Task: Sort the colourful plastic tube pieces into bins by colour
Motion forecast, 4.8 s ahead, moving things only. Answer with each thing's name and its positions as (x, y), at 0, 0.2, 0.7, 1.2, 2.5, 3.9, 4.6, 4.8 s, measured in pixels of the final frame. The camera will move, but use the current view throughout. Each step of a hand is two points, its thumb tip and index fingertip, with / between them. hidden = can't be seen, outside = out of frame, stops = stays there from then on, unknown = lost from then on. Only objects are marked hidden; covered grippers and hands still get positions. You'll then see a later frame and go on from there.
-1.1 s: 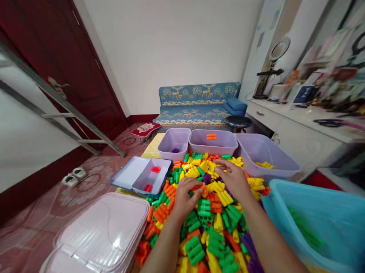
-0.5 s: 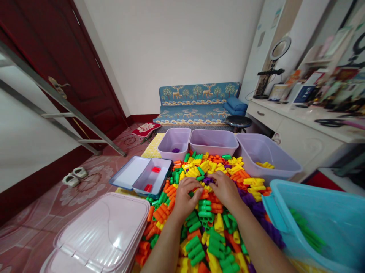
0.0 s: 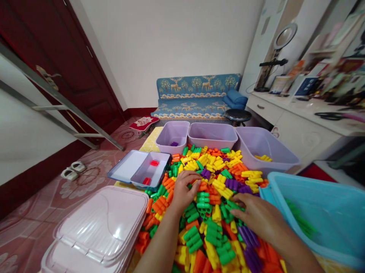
green tube piece: (233, 207) (226, 204) (228, 186) hidden hidden hidden hidden hidden
orange tube piece: hidden hidden hidden hidden hidden hidden (203, 175) (196, 168)
left hand: (200, 181)/(203, 180) (199, 181)/(202, 180) (200, 181)/(203, 180) (200, 180)/(202, 181) (195, 179)/(197, 173) (194, 177)/(196, 169) (203, 178)/(203, 168) (198, 172)/(191, 160)
right hand: (234, 209)/(232, 200) (224, 209)/(220, 193) (224, 188)/(223, 180) (309, 194)/(283, 179) (210, 181)/(212, 180) (221, 176)/(221, 169) (217, 179)/(217, 169) (219, 177)/(217, 170)

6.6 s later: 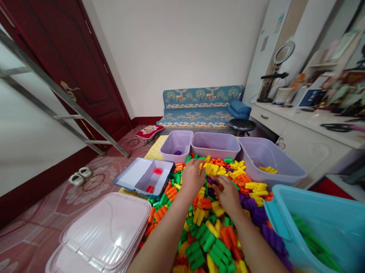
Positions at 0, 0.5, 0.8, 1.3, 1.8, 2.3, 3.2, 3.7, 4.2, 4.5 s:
left hand: (203, 168)/(205, 162) (206, 175)/(207, 163) (207, 183)/(207, 171) (204, 181)/(205, 179) (204, 166)/(204, 157) (199, 169)/(202, 166) (186, 173)/(186, 163) (188, 174)/(190, 172) (189, 173)/(190, 167) (191, 173)/(193, 167)
right hand: (214, 184)/(211, 179) (215, 184)/(213, 178) (214, 185)/(212, 176) (216, 184)/(214, 182) (221, 182)/(220, 176) (220, 182)/(219, 176) (212, 187)/(210, 180) stops

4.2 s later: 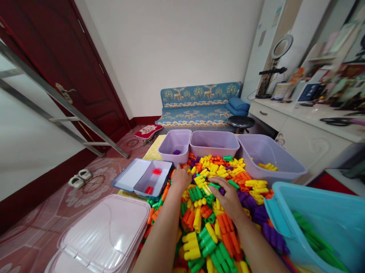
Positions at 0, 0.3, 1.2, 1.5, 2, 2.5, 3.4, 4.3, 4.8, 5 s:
orange tube piece: hidden hidden (209, 181) (209, 183) (212, 180) (206, 143) hidden hidden hidden hidden
left hand: (188, 172)/(189, 166) (190, 173)/(192, 166) (207, 187)/(209, 187) (208, 188)/(204, 181) (206, 190)/(207, 180) (204, 189)/(202, 183) (205, 188)/(203, 184) (206, 187)/(203, 174) (195, 179)/(196, 170) (192, 179)/(196, 171)
right hand: (211, 186)/(209, 181) (211, 187)/(209, 182) (215, 185)/(212, 183) (212, 188)/(211, 180) (215, 180)/(215, 176) (227, 169)/(228, 164) unknown

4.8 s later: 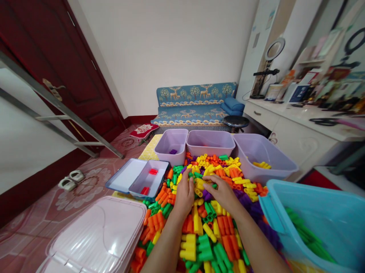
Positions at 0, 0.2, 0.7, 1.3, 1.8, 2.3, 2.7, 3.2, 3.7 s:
yellow tube piece: hidden hidden (210, 177) (255, 161) (250, 158) stops
green tube piece: hidden hidden hidden (219, 184) (219, 178) (230, 172) (315, 200) hidden hidden
left hand: (192, 179)/(193, 170) (189, 178)/(192, 171) (195, 181)/(195, 177) stops
right hand: (205, 184)/(202, 179) (204, 186)/(198, 177) (211, 181)/(210, 172) (235, 169)/(234, 163) (220, 182)/(217, 175) (231, 176)/(231, 177) (308, 192)/(291, 181) (215, 189)/(214, 181) (200, 190)/(200, 177)

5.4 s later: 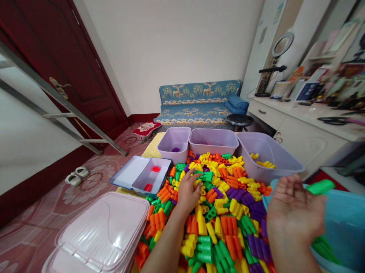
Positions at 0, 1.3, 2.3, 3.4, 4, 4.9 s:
green tube piece: (319, 187) (323, 237) (323, 237) (323, 237) (323, 237) hidden
orange tube piece: hidden (218, 181) (206, 142) hidden hidden hidden
green tube piece: hidden (205, 178) (209, 179) (199, 177) (206, 175) (319, 232)
left hand: (199, 184)/(202, 175) (201, 187)/(202, 173) (202, 187)/(203, 172) (195, 177)/(194, 172) (200, 180)/(200, 175) (201, 182)/(203, 179)
right hand: (321, 192)/(301, 174) (215, 184)/(215, 178) (210, 181)/(210, 174) unknown

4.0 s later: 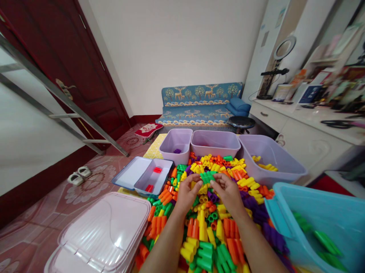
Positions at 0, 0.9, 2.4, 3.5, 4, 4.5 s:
green tube piece: (208, 177) (323, 237) stops
left hand: (202, 182)/(201, 177) (203, 184)/(204, 181) (198, 181)/(202, 178) (203, 185)/(200, 174) (201, 190)/(205, 177) (202, 189)/(206, 179)
right hand: (211, 181)/(211, 179) (234, 176)/(233, 171) (255, 166)/(257, 163) (211, 187)/(213, 177) (215, 190)/(208, 176) (213, 190)/(210, 182)

